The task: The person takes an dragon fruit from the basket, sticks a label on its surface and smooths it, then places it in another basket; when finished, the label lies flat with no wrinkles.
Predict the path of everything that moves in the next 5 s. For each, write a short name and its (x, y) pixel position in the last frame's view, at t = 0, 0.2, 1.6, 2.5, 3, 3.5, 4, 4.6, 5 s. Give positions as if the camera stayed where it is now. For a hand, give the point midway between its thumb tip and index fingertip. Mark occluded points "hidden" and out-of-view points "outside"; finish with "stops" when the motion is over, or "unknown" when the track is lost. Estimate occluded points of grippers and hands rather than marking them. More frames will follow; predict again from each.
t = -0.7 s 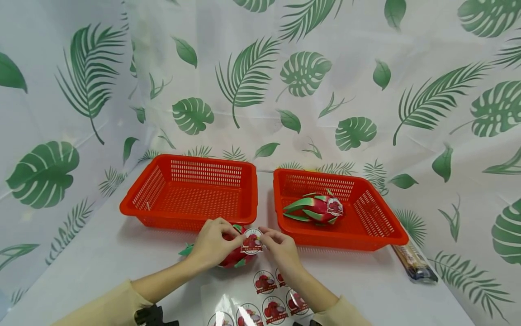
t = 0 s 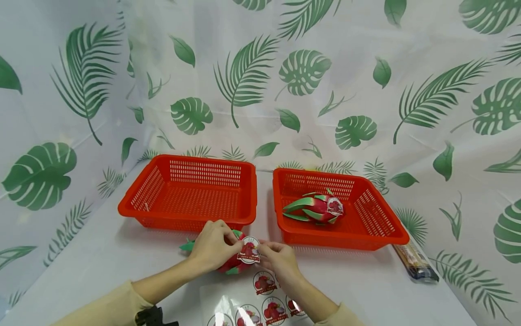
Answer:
round dragon fruit label sticker: (249, 250) (248, 251) (248, 252) (246, 257) (244, 258) (242, 258) (241, 256) stops
right hand: (266, 243) (266, 244) (263, 247) (257, 242) (259, 243) (257, 246) (255, 250) stops

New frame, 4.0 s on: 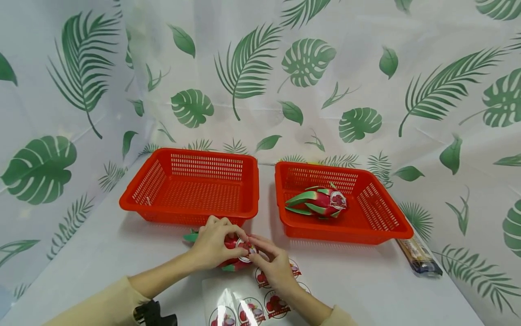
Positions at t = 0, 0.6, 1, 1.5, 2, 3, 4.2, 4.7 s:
pink dragon fruit with green tips: (230, 250) (228, 251) (228, 249) (230, 246) (233, 245) (239, 249) (290, 214) (305, 200)
round dragon fruit label sticker: (243, 251) (242, 250) (243, 247) (246, 245) (248, 244) (254, 248) (306, 211) (321, 196)
left hand: (256, 246) (250, 246) (246, 239) (241, 240) (243, 242) (251, 250) (300, 213) (316, 198)
right hand: (257, 245) (255, 248) (258, 247) (290, 245) (348, 245) (387, 233) stops

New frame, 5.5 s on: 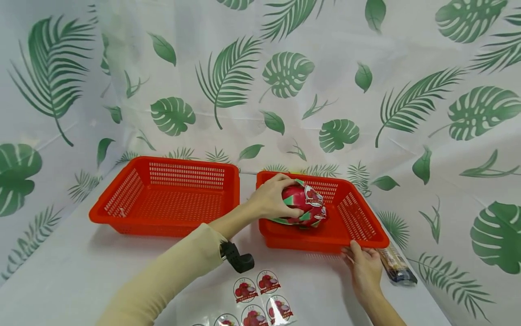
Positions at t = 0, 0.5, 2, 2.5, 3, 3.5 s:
pink dragon fruit with green tips: (298, 201) (303, 206) (317, 218) stops
round dragon fruit label sticker: (313, 197) (318, 205) (334, 218) stops
left hand: (308, 197) (313, 202) (331, 215) stops

